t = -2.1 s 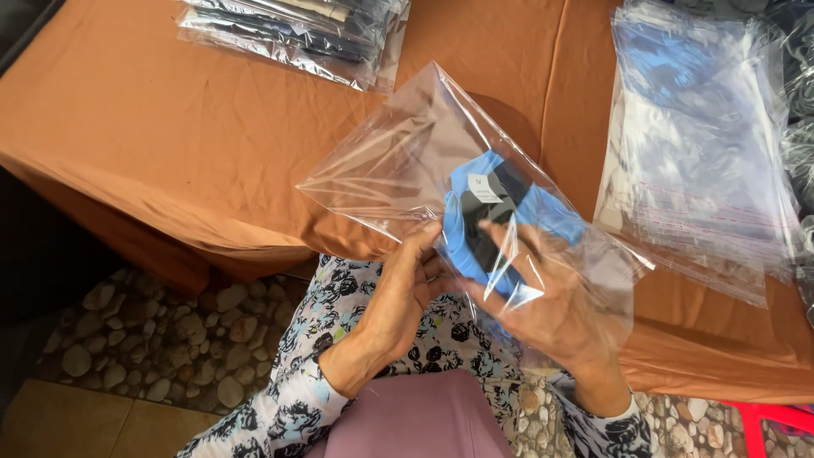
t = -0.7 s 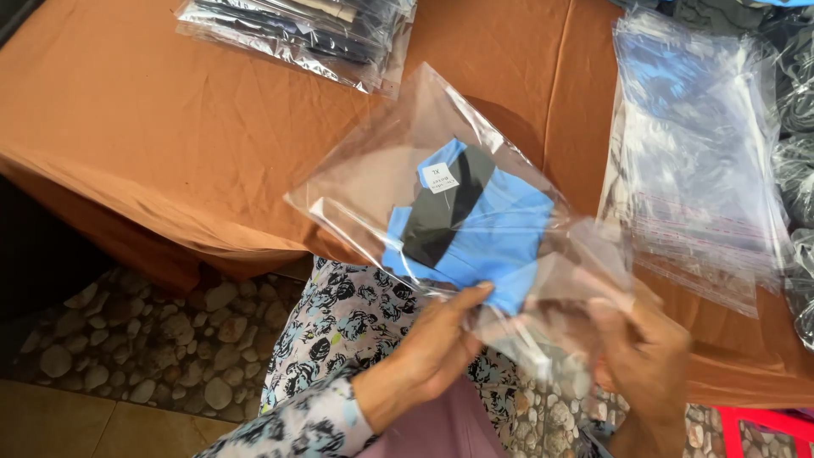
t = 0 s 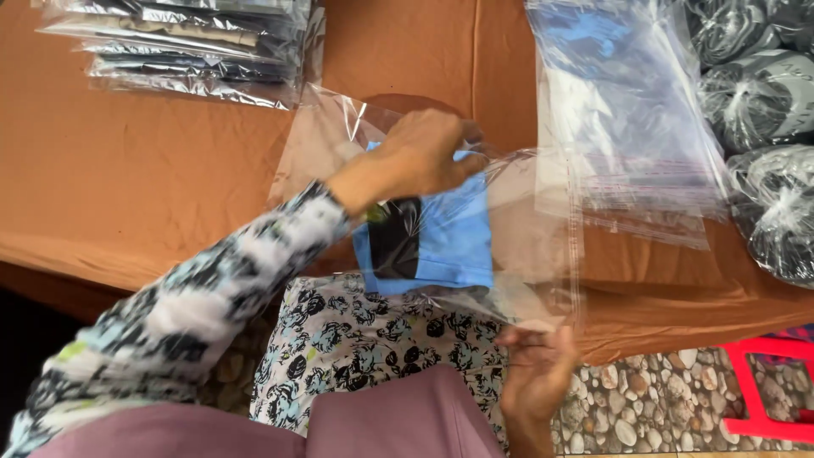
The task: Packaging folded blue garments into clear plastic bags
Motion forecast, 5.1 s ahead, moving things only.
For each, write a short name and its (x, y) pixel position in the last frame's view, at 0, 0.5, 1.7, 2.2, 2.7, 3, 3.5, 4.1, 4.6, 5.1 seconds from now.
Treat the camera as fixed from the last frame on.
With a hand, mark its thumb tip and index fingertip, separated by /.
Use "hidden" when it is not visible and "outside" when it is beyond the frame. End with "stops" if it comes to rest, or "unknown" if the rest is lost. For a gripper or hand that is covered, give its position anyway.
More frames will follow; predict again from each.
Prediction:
folded blue garment with dark waistband: (426, 229) (433, 231) (468, 237) (467, 238) (467, 228) (457, 226) (451, 230) (469, 229) (470, 221) (469, 220)
clear plastic bag: (429, 216) (431, 215) (458, 219) (458, 223) (464, 215) (458, 219) (452, 224) (472, 223) (475, 215) (473, 215)
left hand: (478, 162)/(473, 142) (489, 154)/(482, 146) (529, 139)/(517, 136) (530, 131)/(523, 139) (503, 134)/(491, 129) (472, 132)/(464, 133) (438, 132)/(437, 145) (425, 136)/(423, 139) (414, 122)/(415, 122) (365, 120)/(364, 120)
right hand: (568, 328)/(539, 302) (505, 321)/(493, 318) (518, 299)/(501, 297) (513, 301)/(499, 299) (559, 313)/(552, 338) (605, 227)/(602, 225) (569, 150)/(569, 149) (590, 146)/(590, 143) (604, 136)/(601, 135) (591, 169)/(592, 158)

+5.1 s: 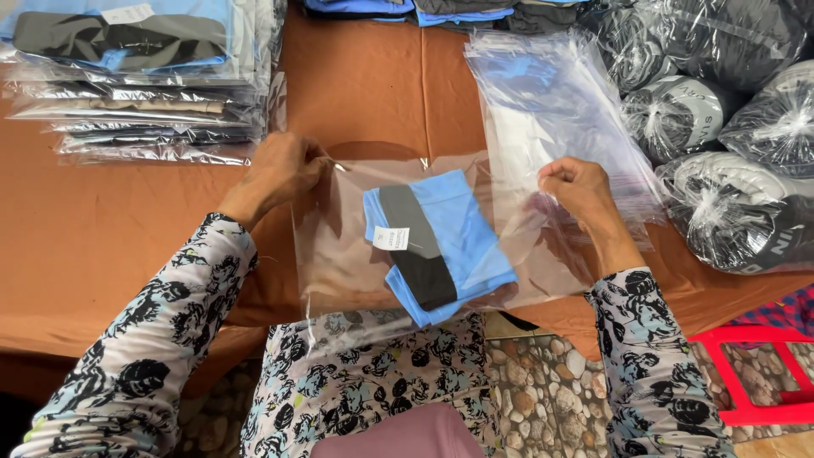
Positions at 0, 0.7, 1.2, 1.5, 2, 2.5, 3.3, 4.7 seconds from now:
folded blue garment with dark waistband: (436, 247) (425, 215) (429, 215) (432, 224) (430, 226) (431, 225) (428, 224) (417, 224)
clear plastic bag: (439, 242) (430, 214) (433, 214) (434, 222) (430, 223) (428, 223) (425, 224) (415, 226)
left hand: (324, 166)/(324, 166) (377, 321)/(358, 286) (331, 294)/(324, 287) (368, 327)/(355, 294) (374, 311)/(373, 298) (379, 318)/(395, 296) (385, 325)/(403, 277) (397, 320)/(412, 267)
right hand: (541, 184)/(541, 174) (560, 248)/(576, 252) (582, 249)/(581, 247) (578, 256)/(581, 247) (563, 269)/(563, 267) (543, 268)/(570, 241) (424, 306)/(423, 278) (444, 300)/(442, 289)

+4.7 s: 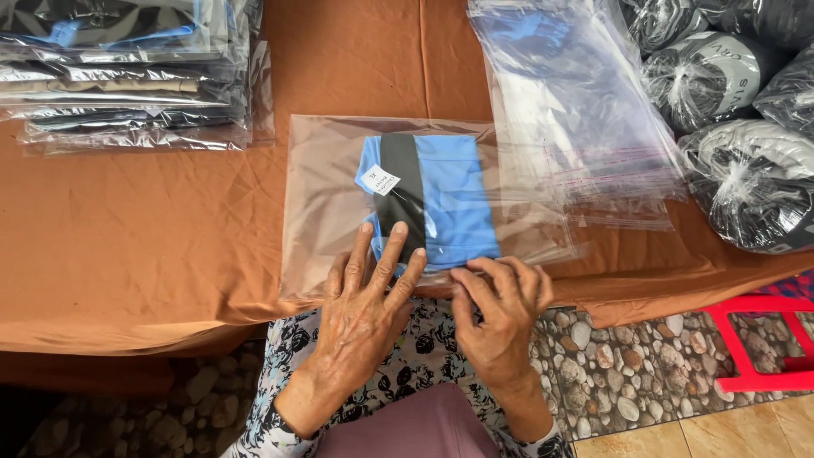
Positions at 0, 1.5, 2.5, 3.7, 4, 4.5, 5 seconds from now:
folded blue garment with dark waistband: (427, 204) (471, 212) (446, 188) (430, 239) (426, 242) (436, 238) (434, 232)
clear plastic bag: (425, 206) (469, 208) (461, 138) (427, 282) (422, 257) (433, 231) (427, 224)
left hand: (406, 306)/(422, 251) (468, 114)/(466, 118) outside (326, 359)/(335, 330) (335, 332)/(337, 329) (362, 203)/(352, 199) (382, 180)/(370, 166)
right hand: (455, 285)/(454, 273) (553, 261)/(548, 264) (669, 139)/(671, 140) (545, 377)/(542, 342) (586, 353)/(582, 342) (524, 239)/(530, 238) (509, 227)/(523, 215)

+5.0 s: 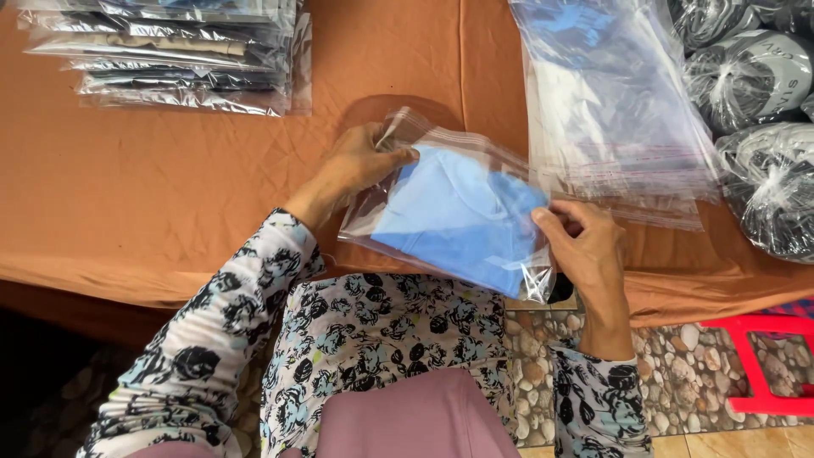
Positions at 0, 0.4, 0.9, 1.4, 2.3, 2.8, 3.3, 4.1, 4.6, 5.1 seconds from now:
folded blue garment with dark waistband: (460, 219) (459, 218) (463, 219) (463, 217) (456, 220) (457, 220) (457, 220) (447, 218) (408, 201) (447, 213)
clear plastic bag: (454, 210) (451, 208) (461, 210) (460, 208) (451, 212) (452, 214) (449, 214) (432, 210) (394, 172) (449, 206)
left hand: (414, 163)/(402, 149) (413, 150)/(388, 114) (369, 278)/(384, 203) (392, 264)/(365, 194) (338, 233)/(336, 233) (341, 237)/(337, 238) (360, 274)/(343, 209) (338, 235)/(337, 201) (303, 254)/(230, 201) (383, 310)/(370, 267)
right hand: (536, 219)/(551, 209) (552, 231)/(582, 193) (493, 312)/(517, 267) (543, 309)/(573, 284) (542, 324)/(539, 312) (529, 329)/(533, 325) (523, 323)/(576, 283) (476, 274)/(458, 241) (502, 212)/(486, 184) (519, 237)/(528, 201)

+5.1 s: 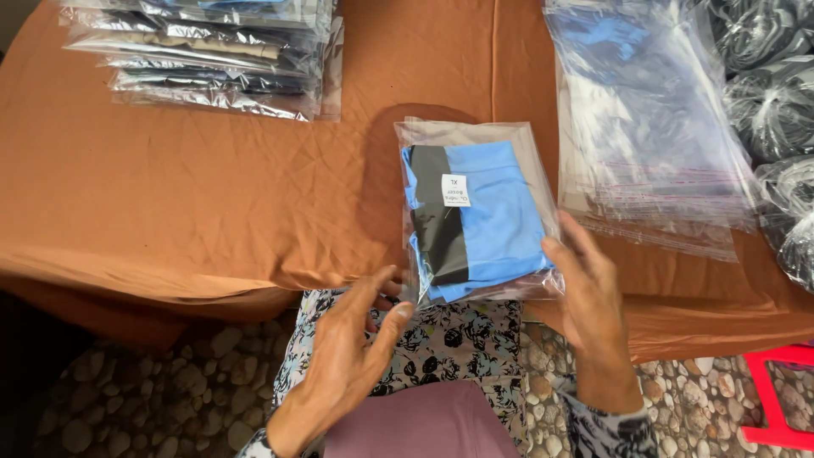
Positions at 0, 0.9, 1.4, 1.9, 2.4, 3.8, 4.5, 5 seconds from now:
folded blue garment with dark waistband: (473, 219) (470, 208) (470, 210) (471, 214) (467, 206) (474, 212) (473, 212) (473, 195)
clear plastic bag: (476, 212) (475, 207) (475, 204) (475, 208) (470, 204) (480, 209) (477, 212) (477, 193)
left hand: (408, 312)/(397, 268) (414, 303)/(398, 260) (406, 288)/(394, 256) (415, 288)/(391, 243) (418, 278)/(419, 302) (413, 198)/(389, 184) (424, 141)/(418, 134) (427, 113)/(423, 112)
right hand: (547, 248)/(555, 213) (436, 286)/(439, 266) (443, 297)/(447, 269) (485, 285)/(490, 280) (548, 299)/(541, 293) (573, 208)/(573, 209) (527, 131)/(525, 132) (533, 113)/(530, 110)

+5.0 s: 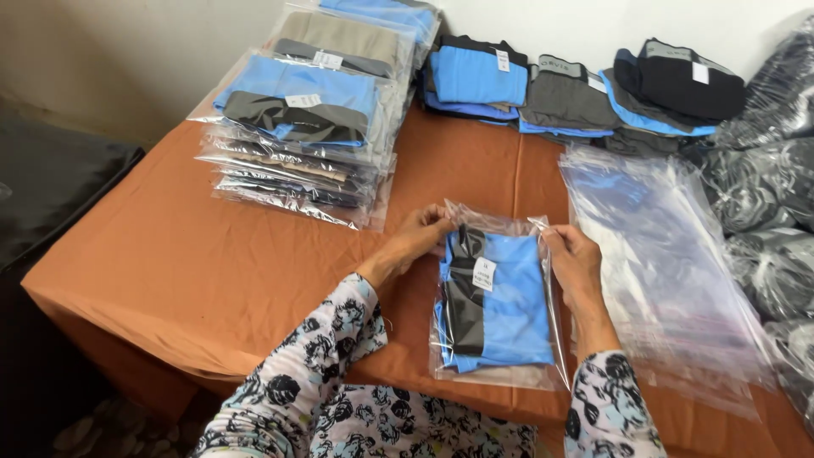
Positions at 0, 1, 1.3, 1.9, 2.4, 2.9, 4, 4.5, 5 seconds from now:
folded blue garment with dark waistband: (493, 298) (481, 265) (465, 240) (462, 237) (400, 273) (247, 255) (265, 241) stops
clear plastic bag: (497, 296) (480, 261) (463, 237) (459, 234) (396, 271) (238, 257) (253, 245) stops
left hand: (457, 225)/(454, 223) (438, 204)/(435, 206) (410, 193)/(407, 195) (416, 190)/(405, 197) (344, 260)/(340, 249) (166, 270)/(157, 263) (293, 279)/(239, 236) (329, 273)/(307, 228) (468, 245)/(468, 228)
right hand: (549, 233)/(546, 230) (549, 235)/(553, 216) (546, 235)/(549, 222) (533, 251)/(536, 248) (517, 251)/(516, 247) (516, 251)/(518, 247) (517, 252)/(519, 251) (519, 254)/(519, 248) (589, 245)/(593, 243)

